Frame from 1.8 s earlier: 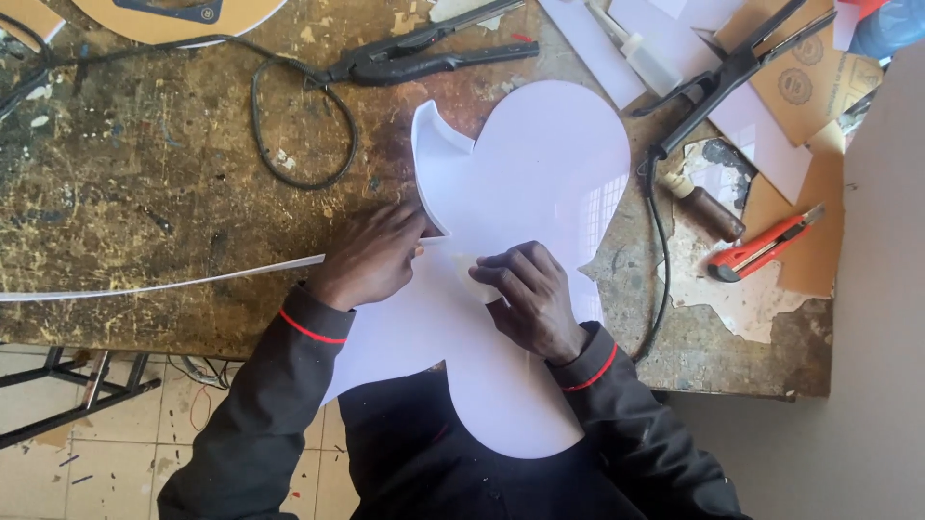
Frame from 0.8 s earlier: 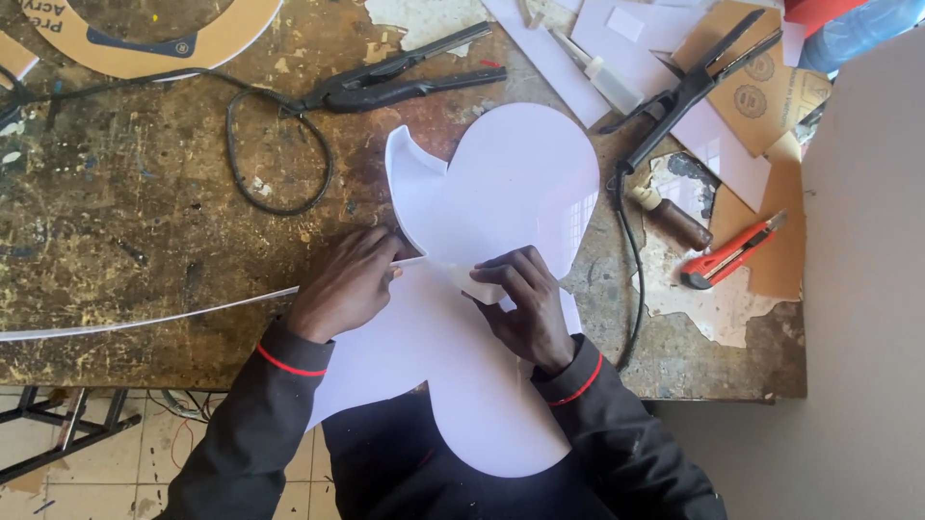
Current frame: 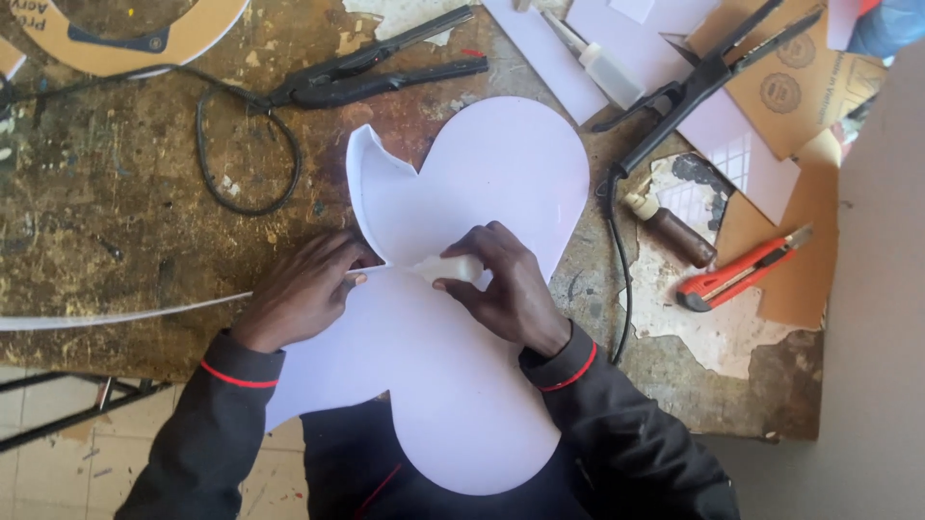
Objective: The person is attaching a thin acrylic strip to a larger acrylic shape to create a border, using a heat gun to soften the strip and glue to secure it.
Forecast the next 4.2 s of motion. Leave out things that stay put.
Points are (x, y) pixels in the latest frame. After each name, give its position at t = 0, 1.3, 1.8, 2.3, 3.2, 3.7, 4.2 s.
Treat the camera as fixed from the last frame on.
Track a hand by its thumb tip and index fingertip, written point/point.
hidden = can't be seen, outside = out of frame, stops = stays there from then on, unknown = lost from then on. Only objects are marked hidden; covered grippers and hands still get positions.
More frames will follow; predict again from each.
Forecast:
long thin white acrylic strip: (144, 312) (118, 322) (106, 326) (61, 332) (57, 316) (61, 319) (82, 315)
small translucent glue bottle: (452, 269) (541, 212) (691, 173) (683, 169) stops
dark brown bottle with cream nozzle: (675, 234) (675, 234) (675, 234) (644, 227) (461, 288) (495, 267) (610, 218)
left hand: (344, 281)/(366, 267) (356, 281)/(373, 272) (365, 274)/(375, 261) (356, 277)/(367, 262) stops
right hand: (446, 282)/(446, 258) (530, 226)/(544, 198) (673, 179)/(720, 151) (618, 228)/(643, 210) (413, 287)/(443, 295) (449, 279)/(472, 258) (521, 233)/(546, 235)

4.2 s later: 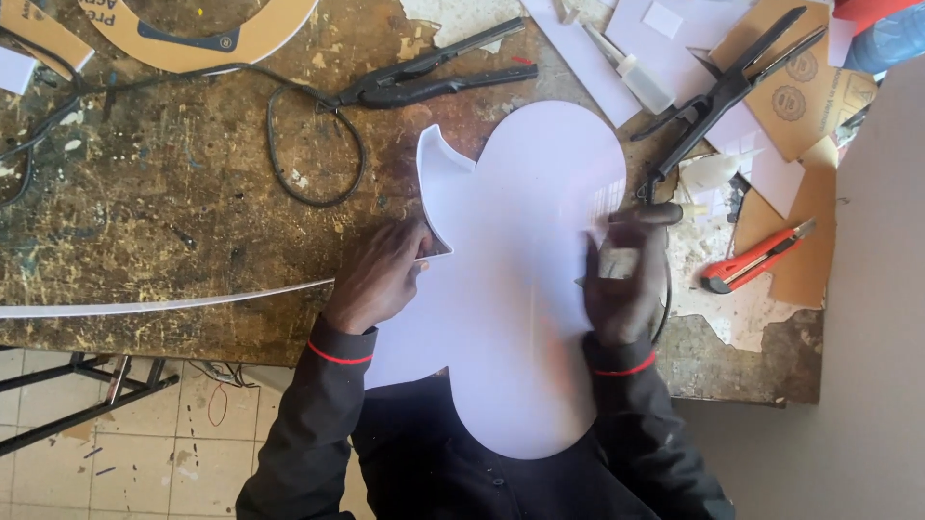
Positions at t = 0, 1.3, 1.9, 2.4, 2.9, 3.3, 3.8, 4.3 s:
long thin white acrylic strip: (188, 303) (240, 267) (244, 262) (245, 272) (227, 274) (189, 298) (146, 319) (148, 325)
dark brown bottle with cream nozzle: (653, 215) (632, 258) (632, 258) (632, 258) (632, 258) (632, 258) (653, 253) (704, 223)
left hand: (419, 263)/(425, 255) (406, 262)/(414, 253) (407, 239)/(408, 254) (407, 249)/(413, 255) (402, 254)/(411, 262) (408, 265)/(420, 251) (416, 265)/(422, 251) (421, 263)/(418, 262)
right hand: (581, 228)/(607, 229) (458, 263)/(455, 246) (455, 269)/(457, 249) (451, 266)/(454, 245) (452, 258)/(451, 242) (472, 233)/(473, 221) (597, 277)/(614, 252) (616, 267)/(620, 245)

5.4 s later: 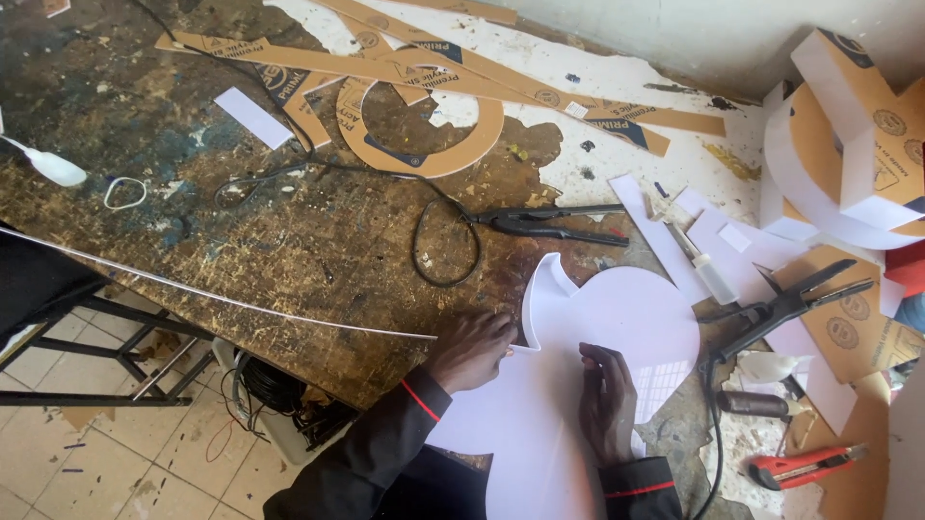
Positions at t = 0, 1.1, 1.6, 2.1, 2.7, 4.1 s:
long thin white acrylic strip: (238, 303) (268, 316) (270, 313) (276, 313) (288, 317) (282, 309)
right hand: (593, 361)/(582, 349) (494, 314)/(488, 226) (566, 358)/(572, 318) (556, 357)/(555, 343) (566, 350)/(556, 340) (555, 301)/(569, 265)

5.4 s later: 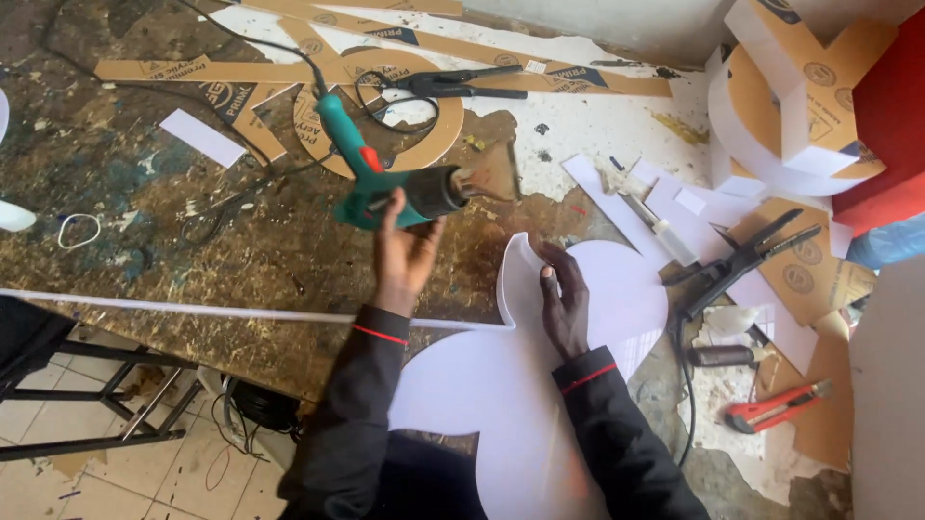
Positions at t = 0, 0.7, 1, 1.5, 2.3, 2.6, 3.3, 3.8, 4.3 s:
large white butterfly-shaped acrylic sheet: (532, 383) (532, 383) (532, 383) (543, 381) (564, 314) (560, 318) (567, 312) stops
long thin white acrylic strip: (231, 312) (231, 312) (231, 312) (231, 312) (296, 280) (301, 278) (349, 276) stops
white glue bottle with long nozzle: (672, 240) (672, 240) (672, 240) (672, 240) (672, 240) (672, 240) (672, 240) (631, 242) (842, 342)
teal heat gun: (387, 196) (602, 276) (657, 353) (630, 406) (630, 397) (611, 423) (600, 403) (561, 380) (570, 377)
left hand: (402, 191)/(408, 194) (602, 342)/(607, 312) (523, 465)/(555, 414) (545, 433)/(553, 406) (570, 346)/(574, 320) (565, 347)/(564, 324) (566, 376)/(568, 367) (530, 350)/(537, 338) (530, 351)/(541, 340)
right hand: (548, 263)/(542, 245) (519, 243)/(534, 179) (569, 368)/(547, 317) (548, 421)/(523, 417) (571, 421)/(536, 413) (542, 485)/(547, 440) outside/(549, 449) (613, 255)/(650, 226) (805, 330)/(855, 325)

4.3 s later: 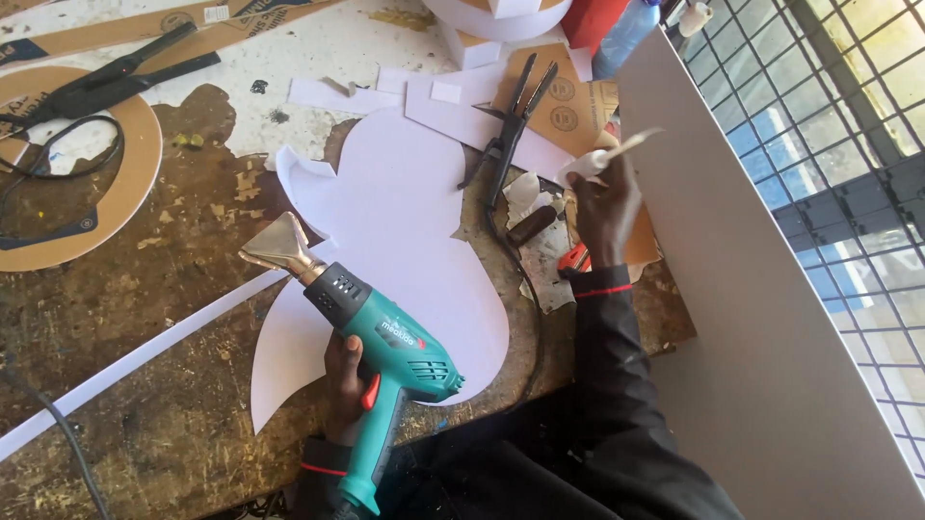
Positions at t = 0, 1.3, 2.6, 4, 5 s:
long thin white acrylic strip: (152, 351) (152, 351) (152, 351) (152, 351) (66, 440)
white glue bottle with long nozzle: (590, 165) (550, 176) stops
teal heat gun: (387, 339) (386, 328) (373, 354) (413, 369) (417, 355)
left hand: (349, 333)/(365, 309) (374, 337)/(375, 310) (366, 352)/(352, 312) (243, 370)/(229, 351) (189, 337)/(189, 324)
right hand: (567, 167)/(597, 142) (393, 395)/(383, 371) (392, 405)/(387, 383) (438, 405)/(432, 391) (436, 393)/(437, 382)

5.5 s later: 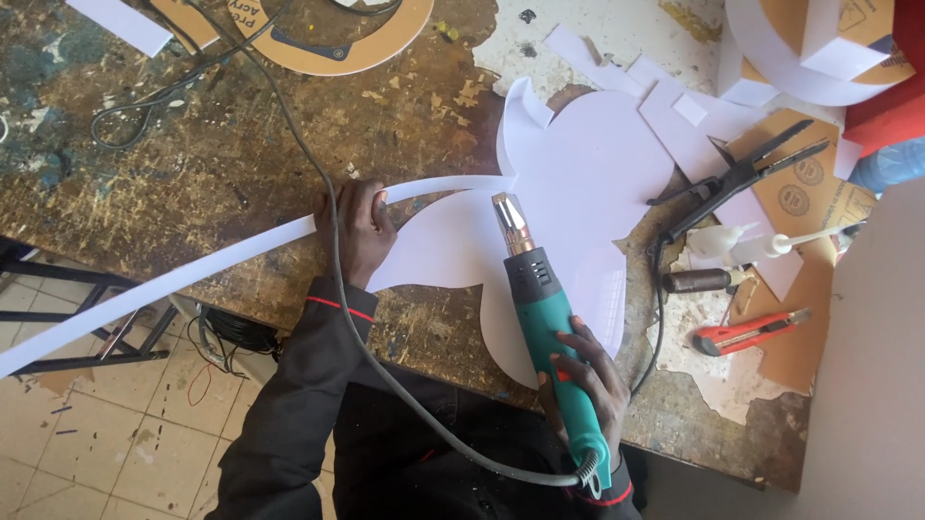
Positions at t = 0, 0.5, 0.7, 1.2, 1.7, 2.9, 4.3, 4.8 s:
long thin white acrylic strip: (246, 248) (251, 248) (245, 243) (249, 194) (237, 204) (275, 206) (297, 209) (282, 211)
left hand: (370, 200)/(382, 195) (393, 203)/(398, 186) (406, 196)/(402, 186) (411, 182)/(404, 185) stops
right hand: (543, 373)/(550, 364) (541, 372)/(549, 366) (540, 372)/(546, 364) (545, 372)/(554, 363) (532, 373)/(545, 353) (516, 375)/(535, 362) (531, 371)/(551, 363) (536, 371)/(579, 343)

